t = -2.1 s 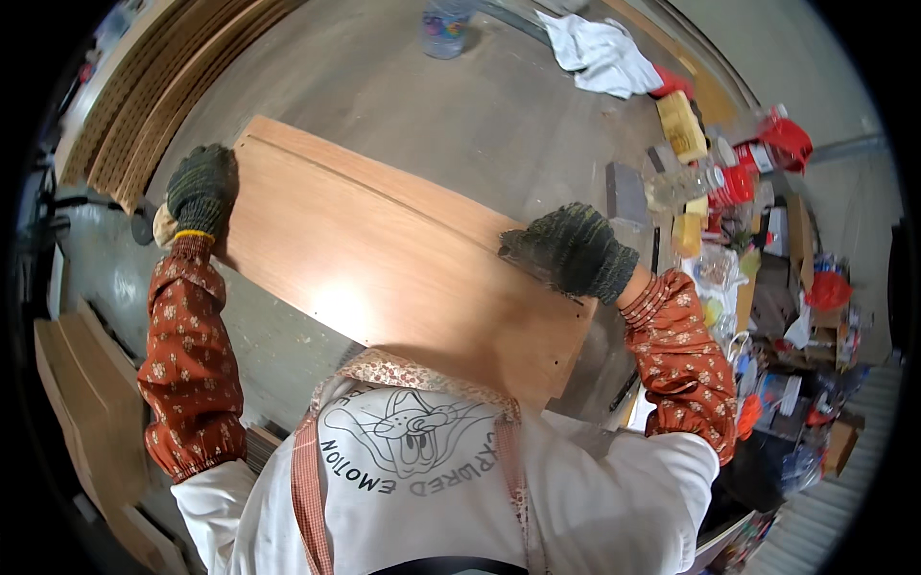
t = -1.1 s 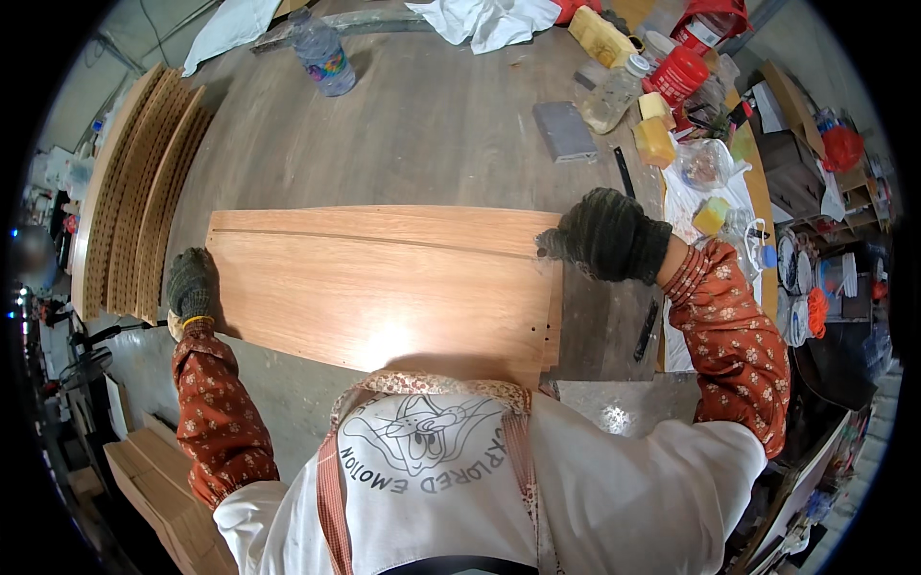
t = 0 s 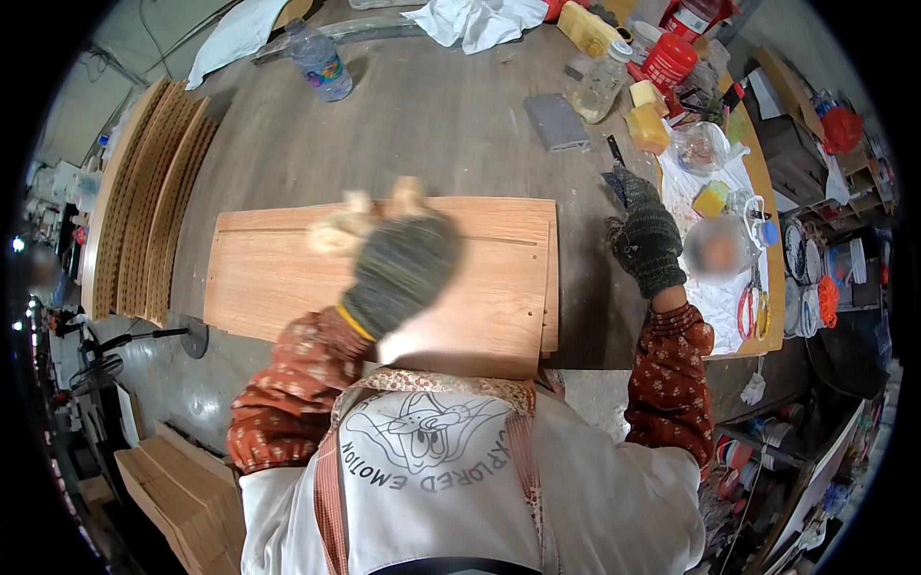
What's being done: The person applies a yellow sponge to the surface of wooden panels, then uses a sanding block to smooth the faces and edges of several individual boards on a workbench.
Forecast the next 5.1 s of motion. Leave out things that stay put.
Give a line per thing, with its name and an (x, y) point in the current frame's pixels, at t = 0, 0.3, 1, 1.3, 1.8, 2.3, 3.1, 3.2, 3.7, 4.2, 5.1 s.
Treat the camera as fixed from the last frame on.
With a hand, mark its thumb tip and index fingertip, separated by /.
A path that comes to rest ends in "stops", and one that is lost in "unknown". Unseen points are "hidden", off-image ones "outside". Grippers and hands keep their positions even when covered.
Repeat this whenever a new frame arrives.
crumpled beige rag: (353, 223) (385, 211) (248, 249) (311, 218) (357, 177) (375, 177) (310, 207) (232, 273) (202, 326) (217, 334) (224, 331)
dark flat scraper blade: (614, 187) (606, 236) (619, 212) (619, 212) (619, 212) (619, 212) hidden hidden hidden hidden hidden
gray sanding block: (555, 122) (555, 122) (555, 122) (555, 122) (560, 185) (577, 276) (539, 205) (548, 210) (351, 183) (247, 217) (267, 175)
left hand: (412, 233)/(414, 217) (459, 234)/(465, 202) (311, 206)/(301, 205) (415, 217)/(404, 205) (461, 193)/(445, 186) (474, 197)/(460, 193) (372, 185)/(360, 175) (297, 226)/(283, 212) (260, 272)/(237, 263) (269, 273)/(246, 261) (272, 267)/(252, 257)
right hand: (612, 215)/(612, 178) (603, 249)/(614, 220) (541, 254)/(547, 227) (542, 138)/(563, 116) (576, 214)/(562, 180) (563, 317)/(588, 276) (552, 228)/(552, 191) (564, 236)/(564, 192) (371, 198)/(357, 169) (260, 230)/(239, 214) (287, 200)/(266, 180)

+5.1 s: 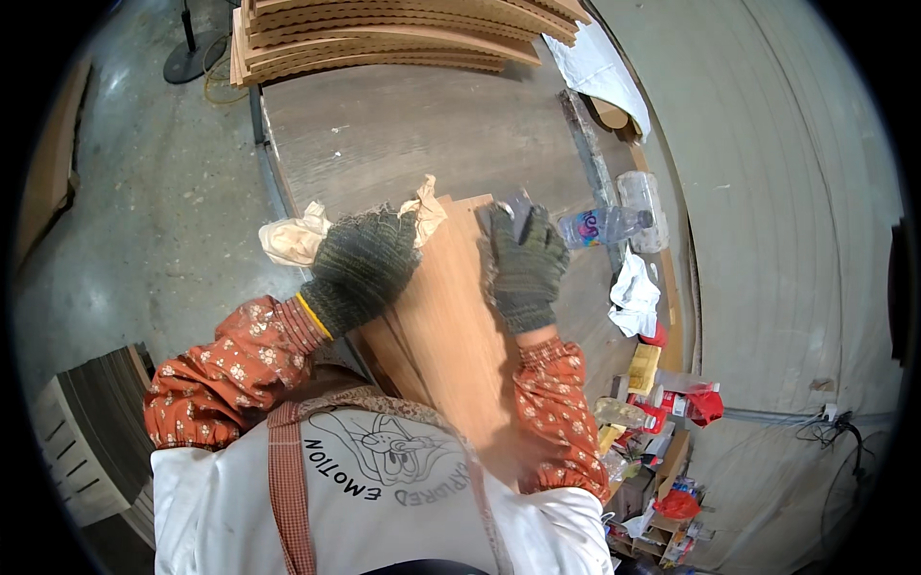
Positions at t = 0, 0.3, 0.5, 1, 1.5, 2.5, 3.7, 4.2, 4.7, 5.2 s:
light wooden panel with groove: (458, 333) (458, 333) (458, 333) (421, 315) (452, 348) (466, 319) (444, 360) (447, 352) (455, 354) (448, 370)
crumpled beige rag: (302, 237) (302, 231) (294, 228) (295, 306) (302, 369) (290, 359) (419, 101) stops
gray sanding block: (515, 214) (511, 212) (504, 219) (447, 206) (304, 251) (315, 253) (324, 275) (295, 262) (291, 302) (430, 472)
left hand: (409, 256)/(405, 214) (406, 259)/(403, 217) (394, 256)/(391, 216) (361, 371)/(380, 352) (388, 341)/(396, 330) (368, 386)/(378, 356) (443, 257)/(475, 238) (450, 261)/(480, 235) (445, 259)/(474, 235) (432, 270)/(465, 251)
right hand: (488, 244)/(505, 208) (489, 229)/(508, 201) (496, 236)/(512, 210) (444, 229)/(449, 201) (322, 277)/(305, 240) (311, 309)/(323, 250) (314, 299)/(339, 305) (273, 264)/(297, 273) (271, 294)/(295, 295) (398, 433)/(431, 447)

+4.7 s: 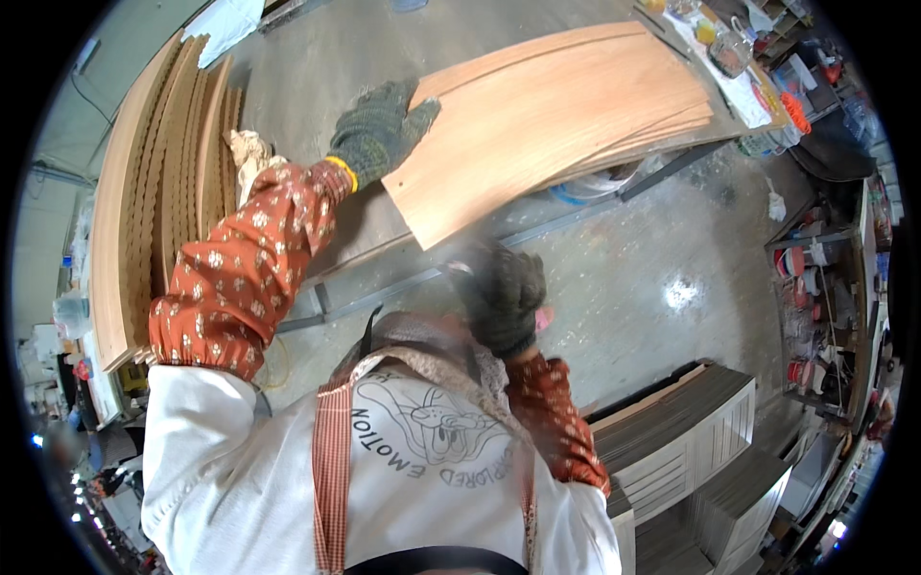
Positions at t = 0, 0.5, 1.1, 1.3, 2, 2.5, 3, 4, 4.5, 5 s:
light wooden panel with groove: (535, 115) (548, 125) (577, 129) (574, 122) (564, 122) (558, 112) (597, 118) (589, 103) stops
gray sanding block: (460, 267) (656, 162) (707, 147) (601, 172) (587, 195) (730, 154) (672, 185) (760, 132) (637, 13) (620, 12)
left hand: (429, 108)/(406, 84) (439, 121)/(422, 90) (609, 80)/(576, 46) (599, 80)/(566, 47) (589, 79)/(558, 45) (603, 81)/(595, 44) (649, 175)/(677, 121) (665, 152)/(688, 128) (664, 169)/(700, 149) (668, 166)/(698, 141)
right hand: (450, 289)/(453, 263) (611, 181)/(630, 152) (682, 176)/(694, 143) (627, 207)/(627, 169) (620, 215)/(635, 186) (702, 156)/(749, 155) (655, 194)/(703, 191) (740, 135)/(769, 132) (665, 18)/outside (714, 126)/(708, 117)

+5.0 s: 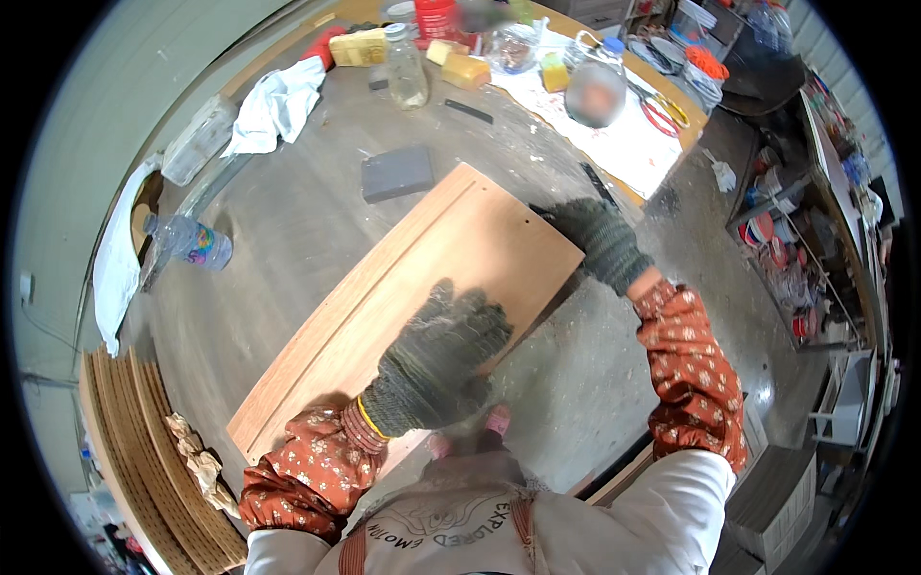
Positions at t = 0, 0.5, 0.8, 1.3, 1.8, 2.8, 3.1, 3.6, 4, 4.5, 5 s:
light wooden panel with groove: (410, 295) (410, 295) (419, 309) (407, 325) (428, 330) stops
dark flat scraper blade: hidden hidden hidden hidden hidden hidden hidden hidden (534, 307) (564, 298) (567, 274)
left hand: (476, 380)/(507, 329) (474, 342)/(486, 303) (423, 292)/(403, 250) (412, 297)/(399, 242) (410, 288)/(399, 243) (399, 273)/(406, 230) (414, 274)/(409, 226) (411, 291)/(395, 237) (407, 303)/(393, 253) (410, 309)/(396, 259) (405, 309)/(396, 261)
right hand: (558, 235)/(550, 223) (581, 303)/(578, 284) (538, 354)/(545, 341) (496, 355)/(514, 327) (408, 465)/(394, 451) (352, 511)/(330, 499) (399, 464)/(391, 443) (373, 489)/(348, 480) (520, 341)/(537, 293) (531, 325)/(558, 290) (549, 308)/(571, 275)

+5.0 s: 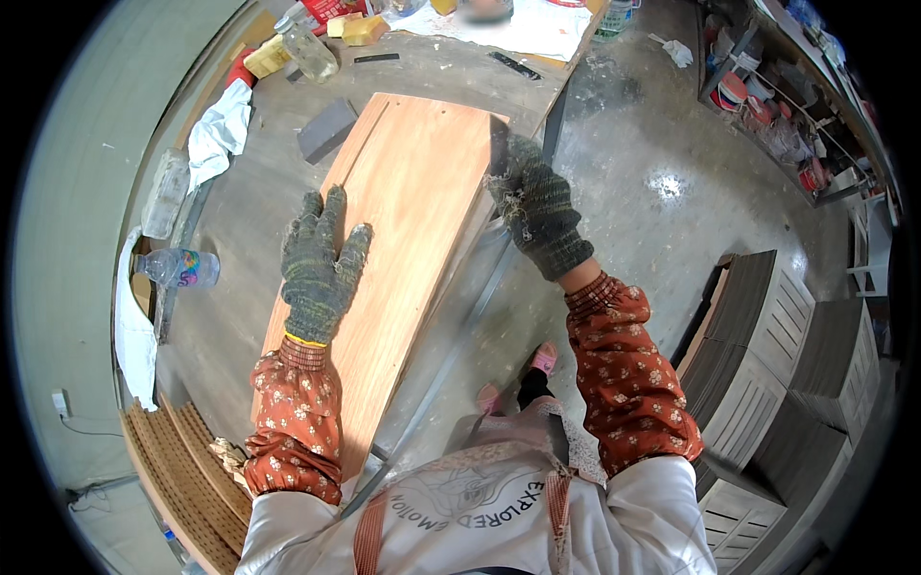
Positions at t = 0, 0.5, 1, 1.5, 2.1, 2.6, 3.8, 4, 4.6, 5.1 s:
dark flat scraper blade: (498, 144) (492, 138) hidden hidden (399, 357) (509, 98) (464, 66) (398, 64) hidden hidden
gray sanding block: (327, 129) (327, 129) (327, 129) (327, 129) (327, 129) (327, 129) (253, 161) (223, 313) (372, 434) (332, 425)
left hand: (357, 232)/(334, 193) (365, 228)/(339, 189) (364, 230)/(340, 190) (363, 231)/(337, 191) (350, 238)/(332, 198) (359, 241)/(339, 195) (296, 160)/(237, 144) (258, 289)/(192, 345) (360, 404)/(365, 457) (342, 389)/(327, 454)
right hand: (494, 182)/(503, 144) (506, 177)/(500, 133) (434, 363)/(399, 340) (409, 409)/(365, 396) (428, 363)/(387, 344) (523, 144)/(515, 103) (508, 65)/(485, 59) (441, 62)/(413, 53) (316, 293)/(286, 293) (328, 287)/(288, 287)

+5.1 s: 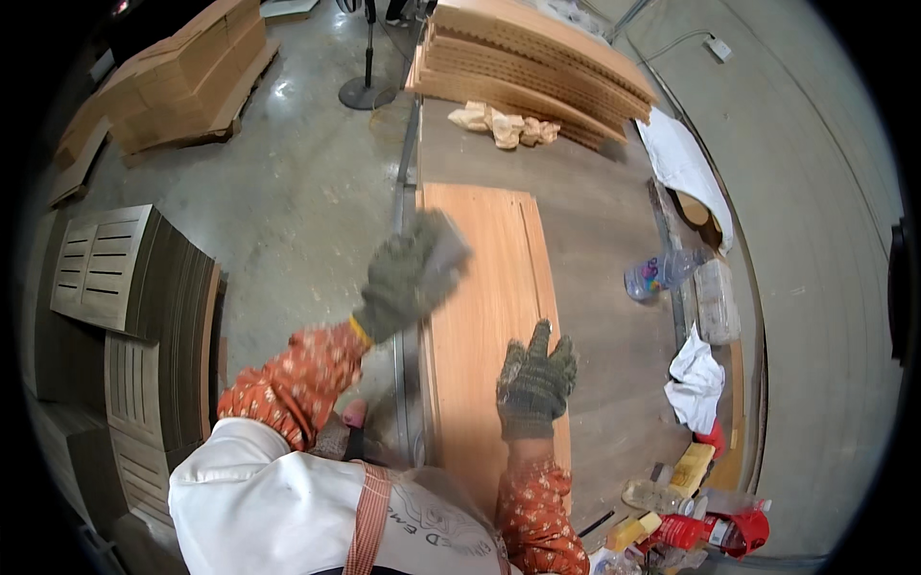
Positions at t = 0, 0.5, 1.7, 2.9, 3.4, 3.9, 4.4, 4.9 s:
gray sanding block: (442, 250) (448, 339) hidden hidden (612, 433) (612, 433) (612, 433) hidden
stained yellow sponge: outside outside outside hidden (580, 552) (665, 527) (628, 518) (558, 325)
left hand: (451, 283)/(433, 222) (457, 376)/(453, 313) (411, 504)/(443, 489) outside (484, 567)/outside (420, 529)/(470, 545) (370, 383)/(399, 342) (310, 289)/(326, 253)
right hand: (514, 349)/(548, 328) (511, 345)/(546, 324) (530, 327)/(553, 311) (615, 570)/(620, 557) (595, 551)/(602, 541) (656, 552)/(685, 524) (618, 548)/(658, 504) (584, 350)/(580, 305)

